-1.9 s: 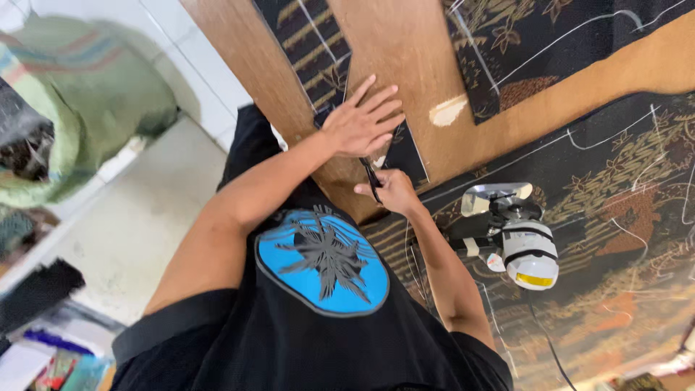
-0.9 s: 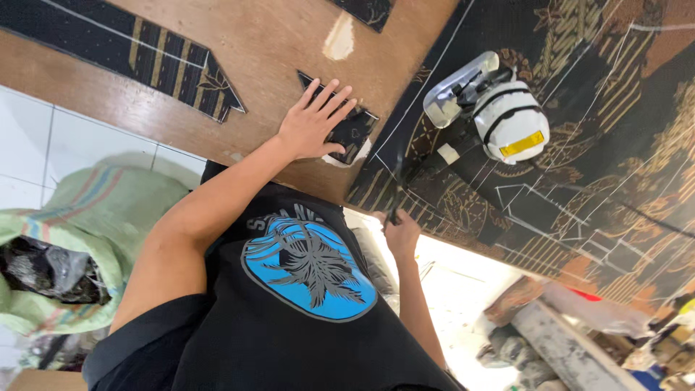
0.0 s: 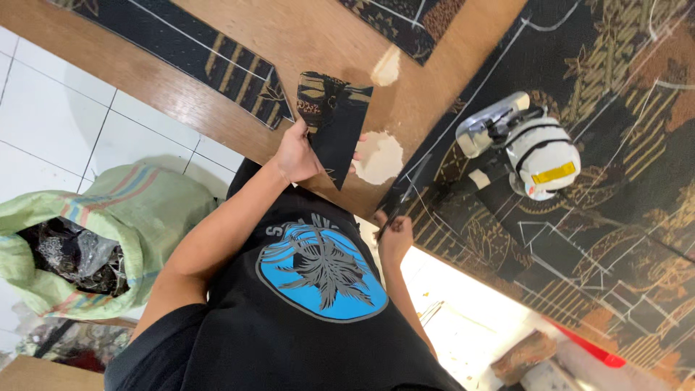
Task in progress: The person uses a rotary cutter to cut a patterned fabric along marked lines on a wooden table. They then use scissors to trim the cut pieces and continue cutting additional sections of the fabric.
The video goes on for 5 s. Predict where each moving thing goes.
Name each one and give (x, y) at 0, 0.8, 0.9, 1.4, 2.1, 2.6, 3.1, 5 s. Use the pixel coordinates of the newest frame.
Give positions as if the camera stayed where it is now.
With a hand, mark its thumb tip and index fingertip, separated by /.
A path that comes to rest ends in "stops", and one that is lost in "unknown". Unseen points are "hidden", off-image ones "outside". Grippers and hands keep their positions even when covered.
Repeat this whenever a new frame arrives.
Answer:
black scissors: (395, 209) (381, 113) (374, 129) stops
long patterned fabric collar piece: (190, 46) (190, 46) (190, 46) (190, 46) (190, 46) (190, 46) (190, 46) outside
triangular dark fabric offcut: (331, 119) (210, 106) (189, 106) (100, 143) (90, 180) (143, 165) (111, 211) hidden
left hand: (314, 110)/(355, 120) (197, 120)/(225, 97) (179, 122)/(204, 100) (84, 163)/(78, 149) (51, 202)/(94, 185) (108, 169)/(105, 130) (117, 216)/(103, 203) (225, 158)/(228, 145)
right hand: (379, 210)/(392, 222) (319, 142)/(326, 123) (249, 164)/(237, 126) (97, 140)/(93, 140) (96, 178)/(100, 179) (168, 168)/(171, 151) (162, 206)/(164, 185) outside

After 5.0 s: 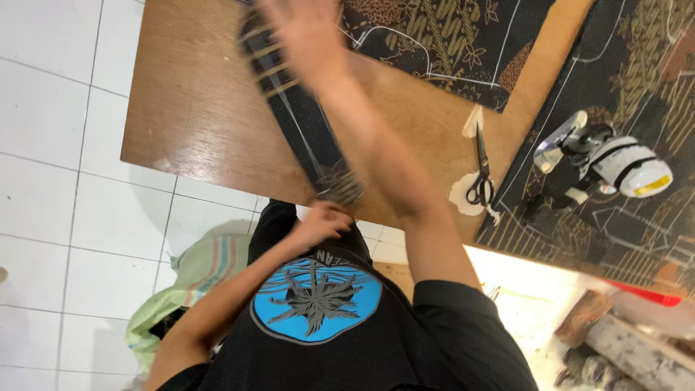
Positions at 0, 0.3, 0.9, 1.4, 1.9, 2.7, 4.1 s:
black scissors: (481, 174) (481, 174) (467, 212) (516, 239) (528, 233) (552, 223) (552, 223)
white electric rotary cutter: (614, 163) (614, 163) (614, 163) (614, 163) (633, 176) (507, 217) (430, 255)
long patterned fabric collar piece: (302, 117) (292, 111) (295, 145) (327, 148) (338, 147) (337, 152) (340, 161)
left hand: (339, 222)/(332, 209) (317, 184)/(322, 172) (307, 154)/(306, 133) (354, 162)/(352, 135) (385, 169)/(394, 144) (397, 161)/(419, 149) (384, 190)/(401, 168)
right hand: (286, 36)/(270, 1) (385, 152)/(392, 131) (462, 214)/(469, 214) (536, 220)/(543, 226) (555, 174)/(559, 176) (441, 231)/(439, 235) (382, 274)/(385, 269)

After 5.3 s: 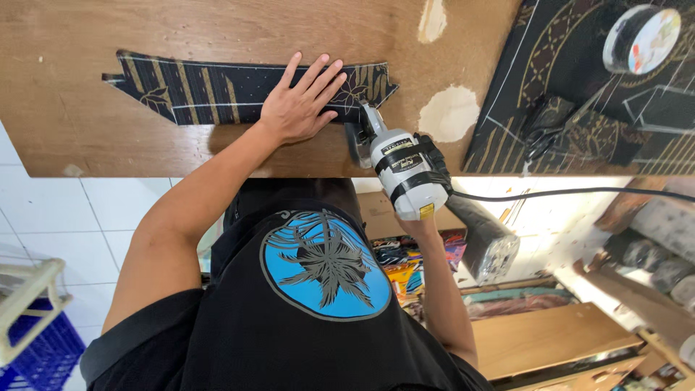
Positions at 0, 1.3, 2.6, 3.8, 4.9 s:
white electric rotary cutter: (404, 168) (426, 98) (342, 75) (422, 179) (409, 184)
long patterned fabric collar piece: (250, 92) (231, 81) (172, 75) (238, 78) (321, 78)
left hand: (337, 115)/(342, 73) (159, 102)/(130, 73) (135, 100)/(101, 73) (244, 128)/(246, 86) (287, 102)/(286, 66)
right hand: (396, 207)/(388, 189) (449, 117)/(446, 101) (361, 116)/(344, 98) (407, 204)/(413, 189) (380, 213)/(384, 219)

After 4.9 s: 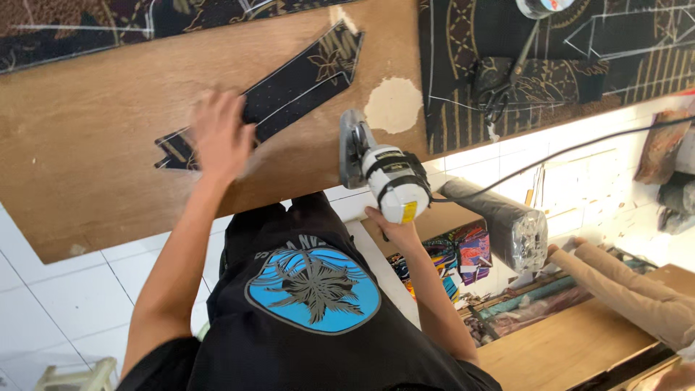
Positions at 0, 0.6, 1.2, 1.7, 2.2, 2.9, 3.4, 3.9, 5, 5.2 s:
white electric rotary cutter: (389, 176) (357, 186) (310, 223) (312, 235) (294, 228) (300, 226) (291, 222) (274, 227) (206, 247) (197, 242)
long patterned fabric collar piece: (271, 103) (282, 103) (279, 110) (267, 118) (258, 120) (269, 120) (270, 117) (267, 118) (265, 130) (267, 132)
left hand: (249, 132)/(238, 102) (197, 155)/(183, 141) (190, 166)/(194, 170) (189, 158)/(193, 167) (176, 154)/(171, 158) (206, 160)/(201, 131) (203, 160)/(199, 132) (199, 163)/(197, 133) (185, 167)/(209, 152) (185, 167)/(209, 153)
right hand: (368, 210)/(374, 215) (327, 209)/(339, 228) (281, 249)/(288, 254) (293, 262)/(305, 260) (292, 257)/(301, 248) (297, 258)/(300, 245) (288, 254)/(288, 239) (262, 260)/(262, 244) (155, 255)/(157, 272) (129, 245)/(140, 259)

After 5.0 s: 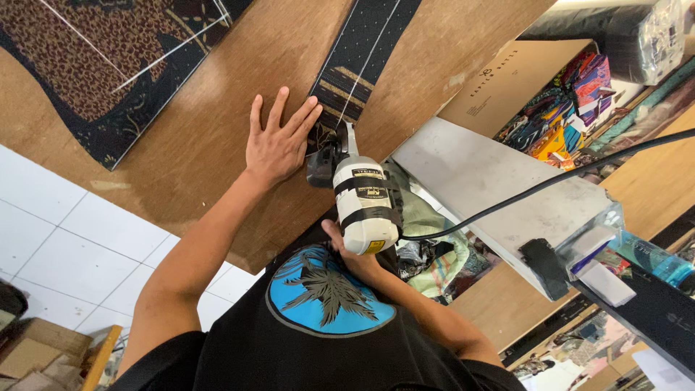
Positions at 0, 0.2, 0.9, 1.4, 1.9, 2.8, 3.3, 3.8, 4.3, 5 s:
white electric rotary cutter: (361, 198) (356, 197) (366, 170) (377, 144) (391, 117) (393, 102) (393, 115) (402, 92) (389, 159) (482, 176)
long patterned fabric collar piece: (362, 49) (363, 50) (369, 44) (371, 35) (373, 28) (373, 14) (376, 18) (377, 13) (364, 22) (358, 4)
left hand: (302, 133)/(318, 106) (302, 134)/(318, 106) (303, 133)/(319, 106) (303, 134)/(319, 105) (302, 132)/(316, 103) (300, 127)/(312, 99) (301, 130)/(315, 100) (302, 129)/(315, 100) (287, 121)/(304, 92) (312, 119)/(318, 95)
right hand: (325, 224)/(334, 237) (306, 225)/(320, 233) (310, 192)/(316, 198) (320, 169)/(325, 170) (330, 143)/(337, 145) (336, 130)/(344, 135) (336, 141)/(343, 149) (341, 115)/(350, 123) (350, 191)/(362, 199) (449, 210)/(458, 211)

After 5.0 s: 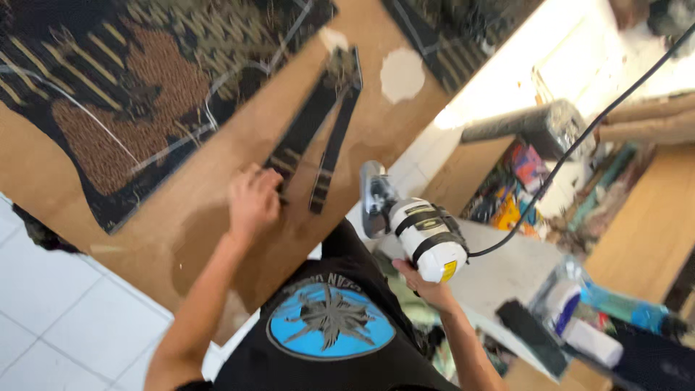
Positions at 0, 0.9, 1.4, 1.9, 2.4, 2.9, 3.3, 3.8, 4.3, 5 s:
white electric rotary cutter: (418, 230) (411, 45) outside outside stops
long patterned fabric collar piece: (307, 122) (278, 126) (278, 126) (278, 126) (278, 126) (294, 114) (298, 111) (286, 125) (305, 120) (316, 175)
narrow black fabric strip: (332, 152) (325, 134) (321, 120) (343, 118) (379, 125) (404, 228) (409, 279) (416, 337) hidden hidden
left hand: (276, 195)/(279, 177) (320, 169)/(304, 151) (323, 148)/(311, 147) (352, 138)/(343, 128) (377, 149)/(377, 125) (260, 160)/(240, 139) (266, 168)/(246, 149) (269, 173)/(257, 164) (290, 174)/(290, 167) (293, 235)/(294, 224)
right hand: (399, 264)/(408, 266) (411, 82)/(415, 73) (371, 14)/(378, 15) (383, 43)/(384, 9) (369, 137)/(358, 137) (398, 219)/(398, 215) (414, 271)/(418, 268) (407, 341)/(413, 338) (412, 270)/(414, 268) (361, 106)/(366, 92)

